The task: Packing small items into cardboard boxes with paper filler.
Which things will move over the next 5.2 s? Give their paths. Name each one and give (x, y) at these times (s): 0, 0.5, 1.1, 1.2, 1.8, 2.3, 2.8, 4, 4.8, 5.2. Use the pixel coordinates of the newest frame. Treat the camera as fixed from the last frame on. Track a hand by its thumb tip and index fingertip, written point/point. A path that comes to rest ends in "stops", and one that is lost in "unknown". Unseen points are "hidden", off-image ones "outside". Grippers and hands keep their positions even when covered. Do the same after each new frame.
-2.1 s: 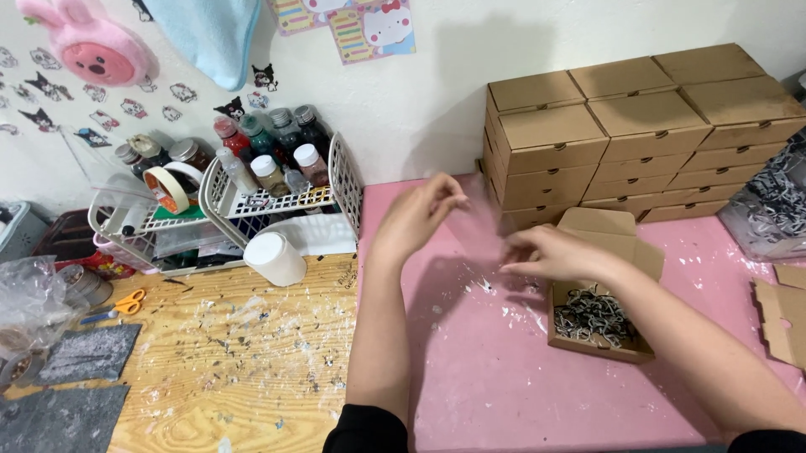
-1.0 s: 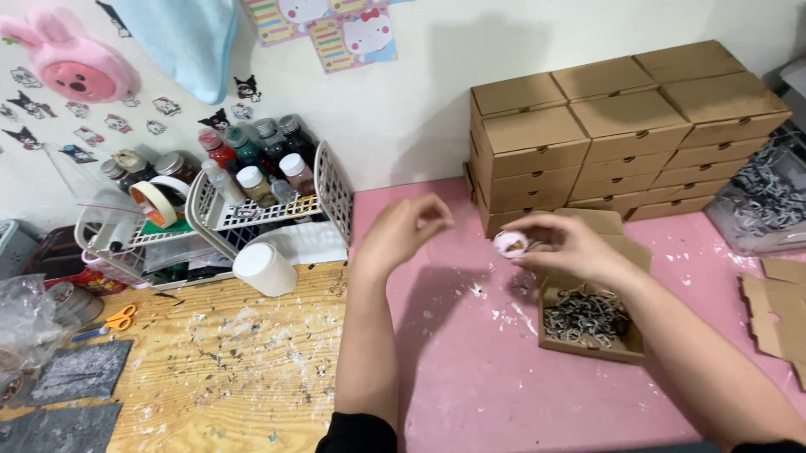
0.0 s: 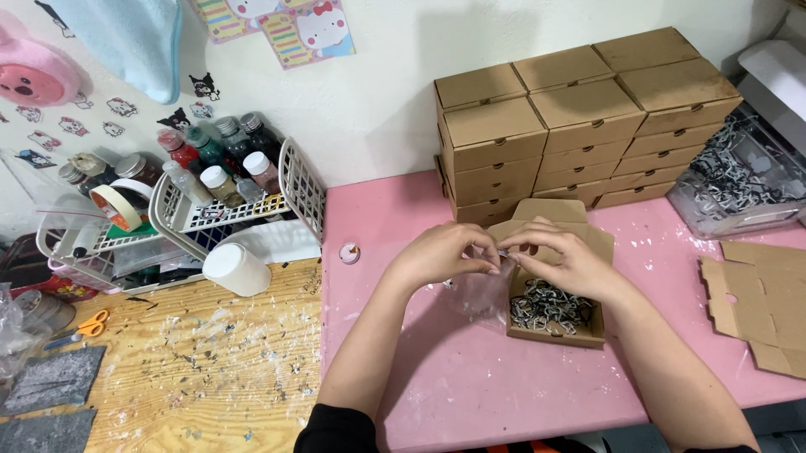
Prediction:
small brown cardboard box: (555, 292) (555, 292) (555, 292) (555, 292) (555, 288) (571, 299) (536, 262) (527, 262) stops
round pink trinket: (508, 252) (503, 250) (575, 286) (567, 299) (563, 320) (576, 333) (542, 274) (530, 267) hidden hidden
small clear plastic bag: (482, 289) (498, 241) (553, 279) (545, 295) (550, 319) (562, 328) (532, 270) (521, 264) hidden hidden
left hand: (494, 279)/(492, 268) (497, 228)/(494, 223) (501, 259)/(494, 234) (499, 310)/(505, 238) (526, 351)/(516, 271) (535, 366)/(536, 287) (515, 301)/(475, 238) (503, 289)/(484, 242) (498, 271)/(485, 236) (497, 270)/(487, 245)
right hand: (516, 262)/(502, 248) (523, 263)/(515, 250) (589, 283)/(581, 256) (579, 294)/(569, 275) (580, 298)/(597, 280) (614, 301)/(646, 277) (587, 255)/(585, 243) (568, 271)/(559, 248) (559, 277)/(562, 251) (553, 280)/(553, 249)

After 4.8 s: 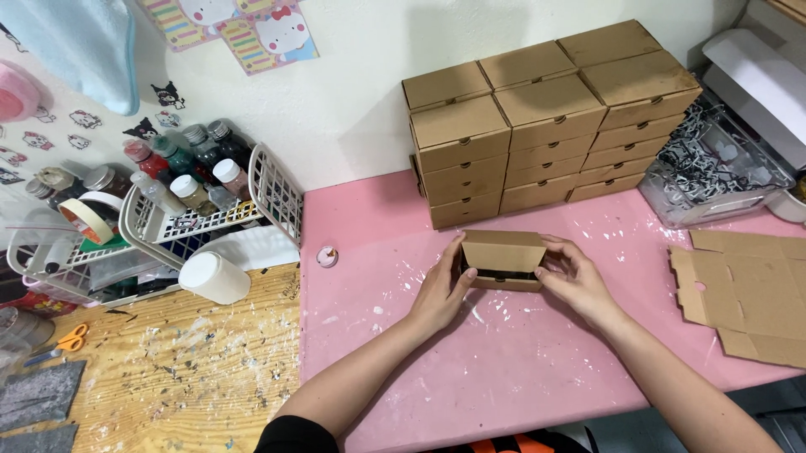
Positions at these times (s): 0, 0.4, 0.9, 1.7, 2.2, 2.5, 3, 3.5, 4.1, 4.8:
small brown cardboard box: (504, 259) (503, 260) (503, 261) (512, 247) (493, 186) (441, 69) (449, 70) (454, 67) (444, 72) (444, 72)
foldable brown cardboard box: (746, 293) (746, 293) (746, 293) (746, 293) (746, 293) (746, 293) (746, 293) (746, 293) (694, 298) (607, 234)
left hand: (475, 269)/(462, 234) (475, 268)/(465, 242) (476, 272)/(470, 260) (495, 294)/(489, 255) (482, 246)/(457, 195) (427, 99)/(410, 65) (427, 101)/(398, 69) (436, 91)/(428, 65) (604, 272)/(584, 251) (499, 263)/(498, 244)
right hand: (539, 272)/(541, 245) (531, 275)/(531, 244) (526, 288)/(527, 259) (546, 269)/(543, 242) (570, 240)/(578, 198) (544, 132)/(549, 91) (604, 94)/(665, 68) (685, 124)/(731, 96) (605, 298)/(607, 303) (659, 266)/(715, 258)

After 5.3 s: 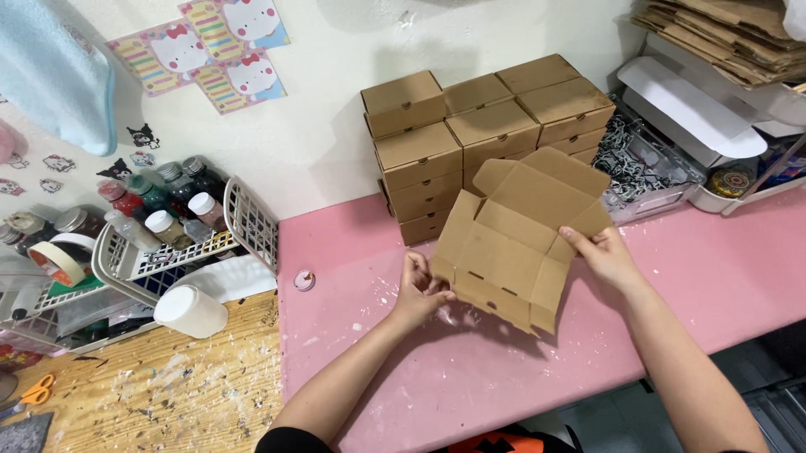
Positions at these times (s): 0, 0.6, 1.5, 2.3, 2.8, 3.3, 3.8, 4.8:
foldable brown cardboard box: (519, 239) (507, 274) (504, 286) (486, 279) (481, 283) (481, 290) (483, 291) (484, 269)
left hand: (456, 291)/(431, 268) (481, 350)/(472, 270) (483, 341)/(477, 272) (469, 308)/(449, 258) (470, 314)/(452, 263) (473, 328)/(461, 274) (475, 329)/(463, 272) (468, 338)/(472, 276)
right hand: (566, 232)/(557, 225) (532, 239)/(529, 230) (519, 253)/(517, 242) (551, 318)/(522, 259) (537, 347)/(504, 265) (513, 333)/(501, 283) (501, 339)/(487, 284) (499, 321)/(493, 277)

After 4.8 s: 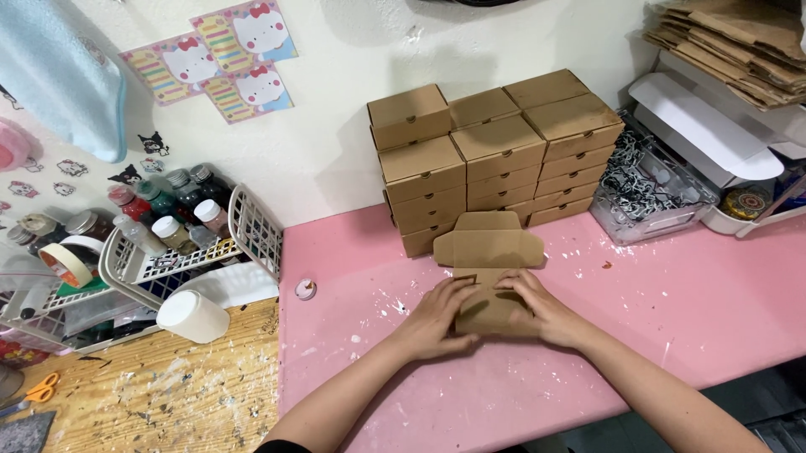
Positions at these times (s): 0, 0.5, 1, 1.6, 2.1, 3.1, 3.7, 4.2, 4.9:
foldable brown cardboard box: (489, 283) (490, 280) (491, 280) (496, 277) (509, 280) stops
bunch of black-and-white shredded paper: hidden hidden hidden (639, 187) (663, 170) (576, 149) (512, 222) (500, 294) (511, 310)
left hand: (472, 352)/(478, 289) (479, 337)/(475, 325) (481, 341)/(470, 332) (480, 337)/(481, 301) (614, 245)/(611, 200) (557, 155)/(567, 138) (502, 224)/(509, 203) (488, 281)/(487, 277) (493, 311)/(497, 301)
right hand: (504, 336)/(499, 290) (505, 320)/(509, 320) (508, 344)/(516, 334) (629, 213)/(633, 195) (675, 169)/(683, 150) (652, 194)/(652, 184) (524, 259)/(519, 200) (519, 291)/(514, 283) (566, 265)/(555, 245)

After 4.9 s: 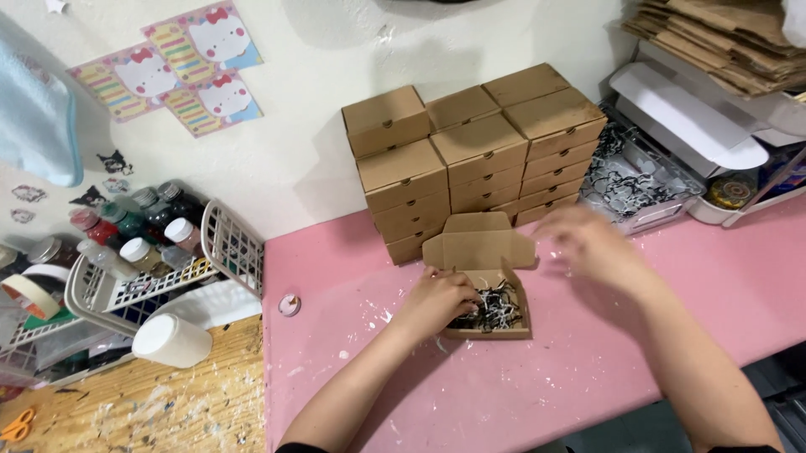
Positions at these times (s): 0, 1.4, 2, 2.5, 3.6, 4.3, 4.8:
foldable brown cardboard box: (484, 284) (480, 276) (481, 275) (478, 277) (450, 295) stops
small clear plastic bag: hidden (600, 179) (607, 179) (609, 189) (439, 257) (452, 282) (451, 299)
bunch of black-and-white shredded paper: (489, 308) (490, 298) (490, 297) (490, 299) (462, 316) stops
left hand: (472, 311)/(475, 300) (479, 320)/(479, 302) (478, 318)/(479, 298) (484, 314)/(483, 290) (434, 254)/(435, 251) (416, 258)/(409, 238) (309, 287)/(277, 280)
right hand: (541, 259)/(529, 240) (594, 182)/(602, 160) (616, 157)/(616, 158) (635, 165)/(626, 167) (452, 280)/(451, 240) (473, 279)/(466, 273) (465, 287)/(456, 279)

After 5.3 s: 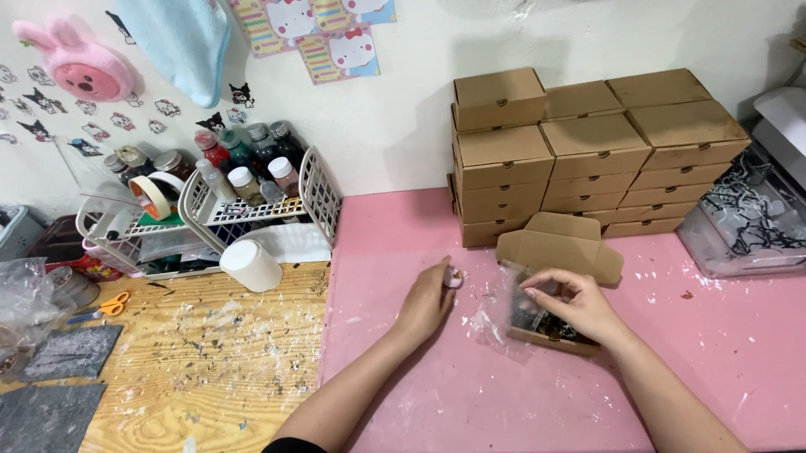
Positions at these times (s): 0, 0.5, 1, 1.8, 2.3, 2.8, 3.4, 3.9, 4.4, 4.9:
round pink trinket: (452, 277) (458, 277) (458, 277) (484, 265) (550, 244) (536, 269) (524, 293) (542, 270) (579, 271) (575, 321)
small clear plastic bag: (506, 308) (499, 360) (476, 350) (425, 312) (512, 324) (526, 322) (517, 311) (547, 262) (562, 260) (567, 318)
left hand: (451, 290)/(447, 260) (484, 334)/(483, 323) (459, 314)/(460, 314) (429, 289)/(431, 284) (506, 297)/(513, 294) (520, 302)/(527, 297) (525, 284)/(527, 279) (541, 256)/(529, 249) (548, 260)/(527, 215) (542, 335)/(521, 268)
right hand: (535, 294)/(524, 286) (502, 339)/(499, 333) (495, 338)/(482, 289) (482, 283)/(484, 259) (559, 263)/(551, 229) (556, 280)/(546, 258) (550, 277)/(536, 270) (562, 258)/(553, 251) (588, 274)/(583, 258) (579, 317)/(565, 290)

